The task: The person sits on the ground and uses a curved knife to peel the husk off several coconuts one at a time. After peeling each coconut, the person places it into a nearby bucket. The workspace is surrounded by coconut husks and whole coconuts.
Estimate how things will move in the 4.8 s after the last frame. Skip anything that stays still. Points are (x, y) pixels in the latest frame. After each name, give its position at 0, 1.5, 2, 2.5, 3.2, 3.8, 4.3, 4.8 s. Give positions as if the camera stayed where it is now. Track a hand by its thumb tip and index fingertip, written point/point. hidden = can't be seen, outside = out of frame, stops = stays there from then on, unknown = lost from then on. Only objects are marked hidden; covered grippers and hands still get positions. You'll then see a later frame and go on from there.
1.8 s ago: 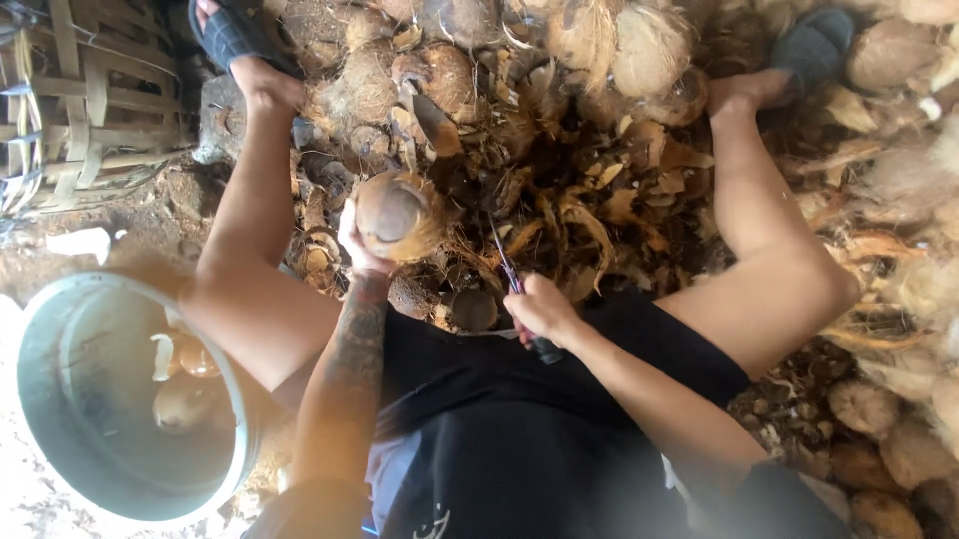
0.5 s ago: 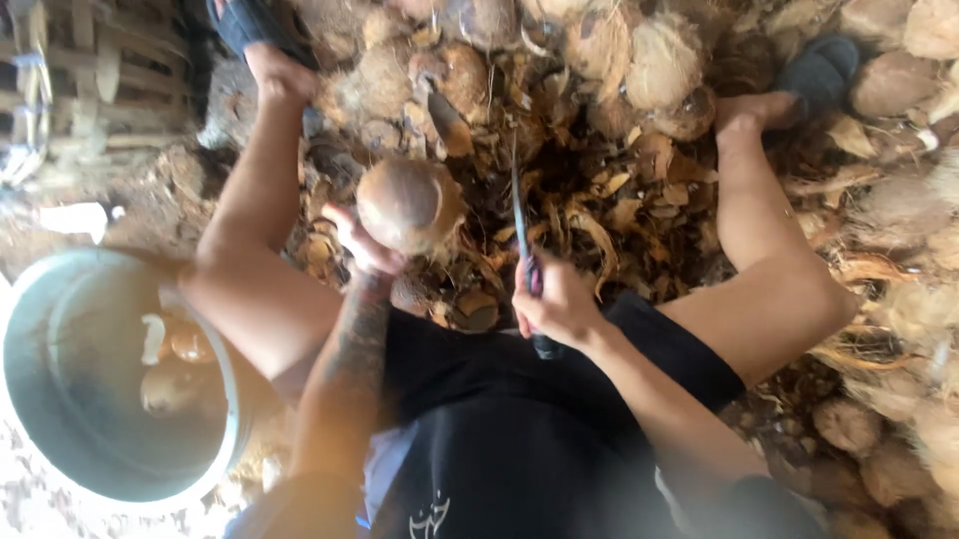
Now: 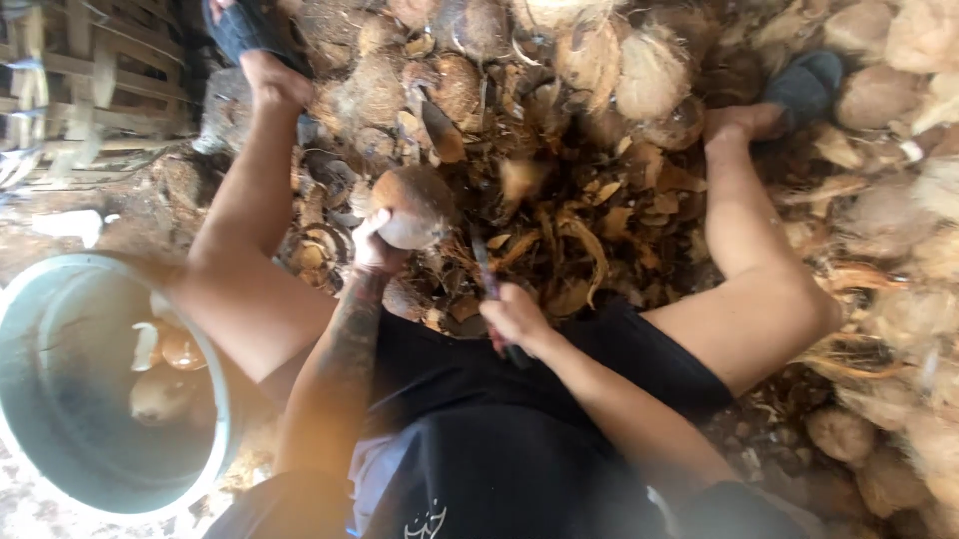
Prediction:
curved knife with purple handle: (489, 277) (567, 212) (497, 238) (514, 277) (498, 260) (478, 270) (611, 249) (487, 250)
smooth brown coconut with white spots: (412, 207) (414, 219) (422, 225) (409, 220) (416, 233) (421, 233) (412, 221) (408, 213)
left hand: (382, 208)/(397, 182) (380, 197)/(411, 191) (385, 192)/(422, 181) (365, 188)/(408, 188) (373, 209)/(405, 201) (390, 204)/(421, 194) (374, 198)/(406, 191) (369, 195)/(401, 184)
right hand: (487, 316)/(492, 322) (511, 298)/(513, 321) (506, 313)/(511, 319) (511, 314)/(517, 324) (508, 313)/(517, 322) (497, 331)/(502, 331) (487, 355)/(505, 358) (491, 322)/(494, 326)

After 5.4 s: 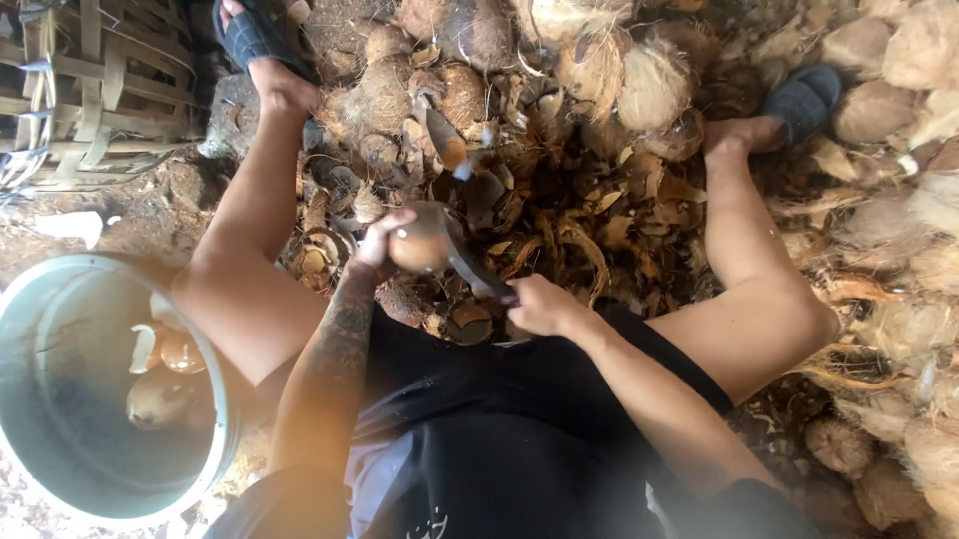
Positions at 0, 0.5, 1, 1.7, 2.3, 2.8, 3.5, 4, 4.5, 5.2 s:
curved knife with purple handle: (469, 269) (477, 263) (530, 215) (518, 207) (525, 240) (511, 297) stops
smooth brown coconut with white spots: (423, 238) (422, 238) (421, 230) (430, 230) (437, 236) (399, 197) (121, 360) (177, 393) (218, 382) hidden
left hand: (416, 209)/(433, 209) (424, 220)/(433, 202) (381, 201)/(423, 199) (394, 195)/(436, 197) (398, 205)/(435, 206) (362, 175)/(382, 159) (8, 443)/(35, 390) (72, 432)/(149, 392) (158, 396)/(224, 366) (86, 338)/(142, 326)
right hand: (515, 317)/(523, 320) (522, 318)/(523, 316) (494, 302)/(499, 305) (518, 270)/(521, 264) (524, 278)/(542, 266) (375, 204)/(427, 163) (125, 378)/(88, 320) (228, 383)/(164, 370) (228, 369)/(240, 359) (148, 228)/(128, 221)

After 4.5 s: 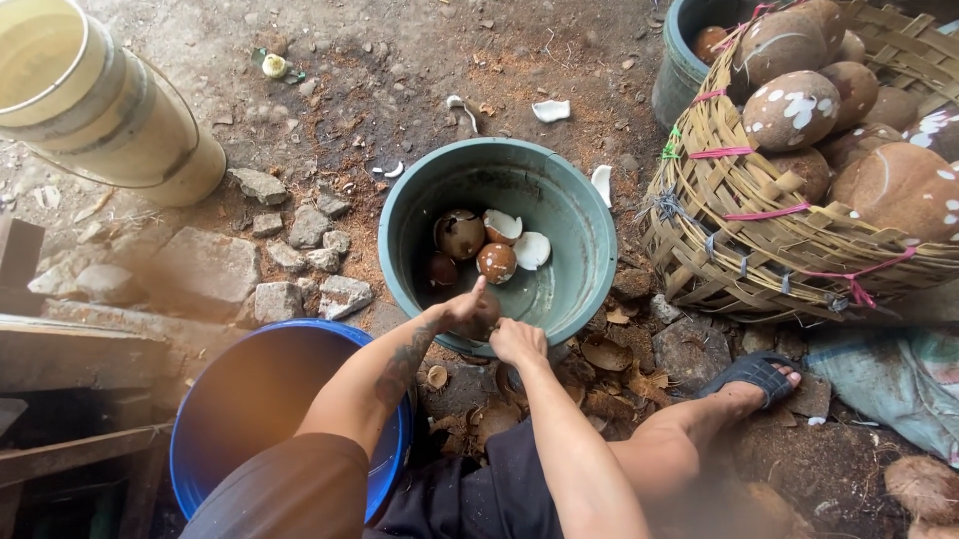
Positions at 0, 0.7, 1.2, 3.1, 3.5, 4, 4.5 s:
hairy tan coconut: outside outside outside (749, 519) (741, 536) outside outside
left hand: (487, 274)/(489, 309) (575, 276)/(562, 293) outside outside/(776, 515) outside/(743, 538) outside outside
right hand: (498, 332)/(497, 331) (667, 350)/(672, 333) outside outside outside outside outside

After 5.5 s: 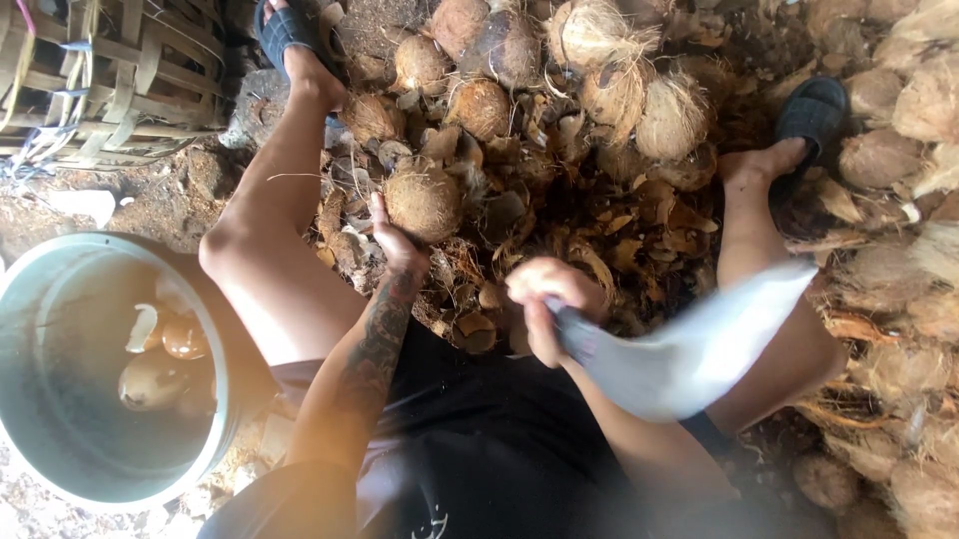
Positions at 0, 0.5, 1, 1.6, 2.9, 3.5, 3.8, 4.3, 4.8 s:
curved knife with purple handle: (674, 359) (679, 249) (539, 220) (573, 280) stops
hairy tan coconut: (421, 202) (430, 206) (445, 220) (442, 205) (494, 240) (490, 267) (496, 263) (460, 247) (477, 261)
left hand: (367, 193)/(396, 185) (376, 194)/(387, 189) (399, 191)/(423, 193) (412, 194)/(434, 184) (481, 252)/(518, 186) (523, 251)/(542, 195) (488, 256)/(513, 211) (447, 235)/(462, 202) (479, 246)/(483, 210)
right hand: (529, 294)/(533, 300) (532, 305)/(533, 320) (515, 281)/(520, 290) (483, 246)/(512, 205) (612, 146)/(579, 221) (490, 229)/(488, 224) (650, 153)/(598, 175) (615, 206)/(631, 175) (500, 224)/(502, 224)

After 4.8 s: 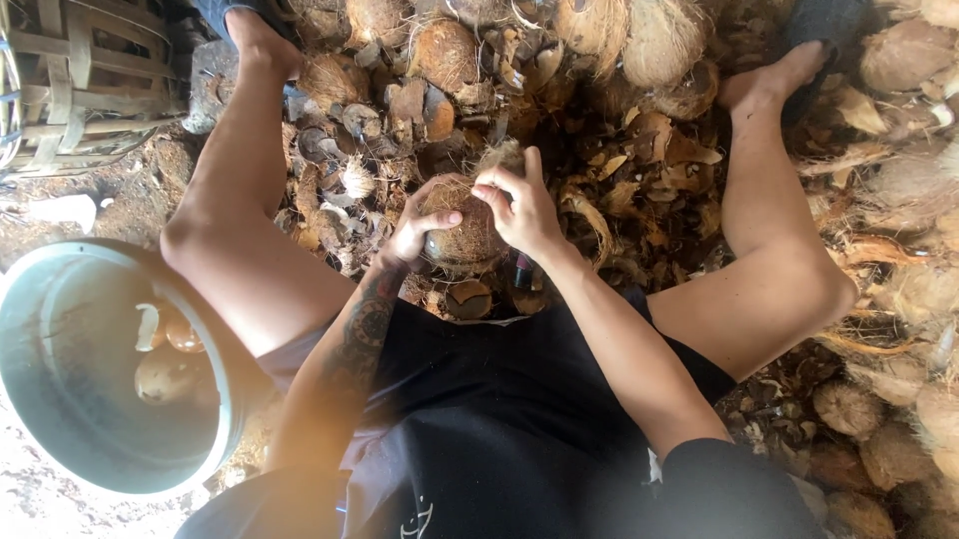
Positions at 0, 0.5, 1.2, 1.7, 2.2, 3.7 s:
curved knife with purple handle: (524, 264) (524, 264) (524, 264) (524, 264) (524, 264) (489, 198)
hairy tan coconut: (462, 228) (442, 213) (480, 217) (477, 228) (442, 198) (415, 182)
left hand: (459, 212)/(463, 171) (405, 184)/(446, 166) (466, 211)/(477, 165) (456, 214)/(487, 163) (402, 182)/(418, 160) (372, 169)/(404, 159)
right hand: (479, 185)/(481, 185) (545, 157)/(545, 152) (515, 154)/(528, 172) (668, 118)/(675, 131) (646, 199)/(650, 192) (512, 284)/(515, 274)

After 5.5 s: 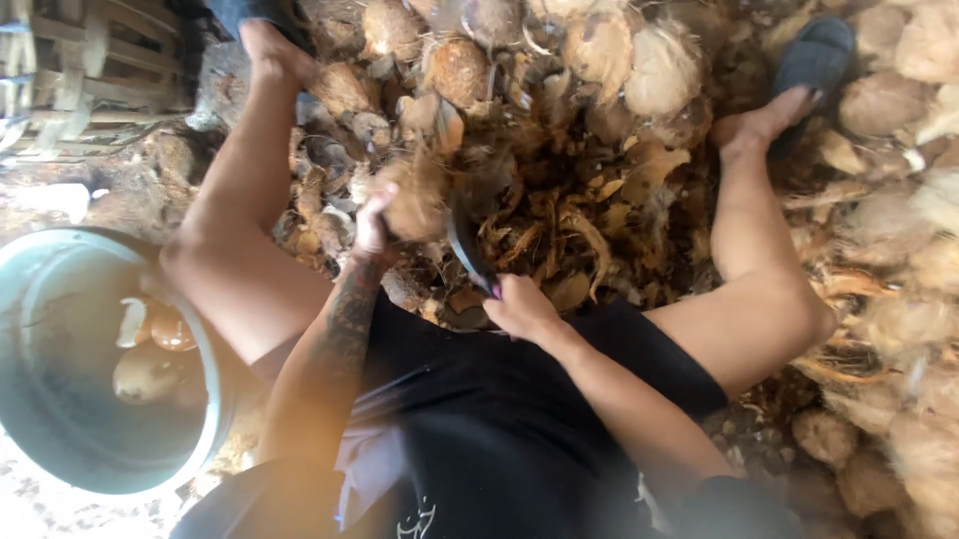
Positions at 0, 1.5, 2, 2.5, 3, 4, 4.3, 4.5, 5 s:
curved knife with purple handle: (470, 252) (491, 231) (544, 213) (495, 205) (473, 253) (546, 215) (499, 206) (548, 175) (469, 256)
left hand: (392, 173)/(410, 166) (378, 178)/(407, 174) (371, 176)/(406, 177) (379, 179)/(414, 173) (367, 185)/(402, 173) (372, 178)/(402, 167) (377, 177)/(405, 167) (379, 180)/(407, 170) (371, 177)/(402, 170)
right hand: (486, 312)/(500, 317) (501, 288)/(504, 292) (503, 304)/(508, 304) (501, 284)/(509, 289) (491, 317)/(499, 324) (498, 293)/(507, 300) (509, 297)/(514, 300) (507, 285)/(508, 282) (477, 306)/(481, 309)

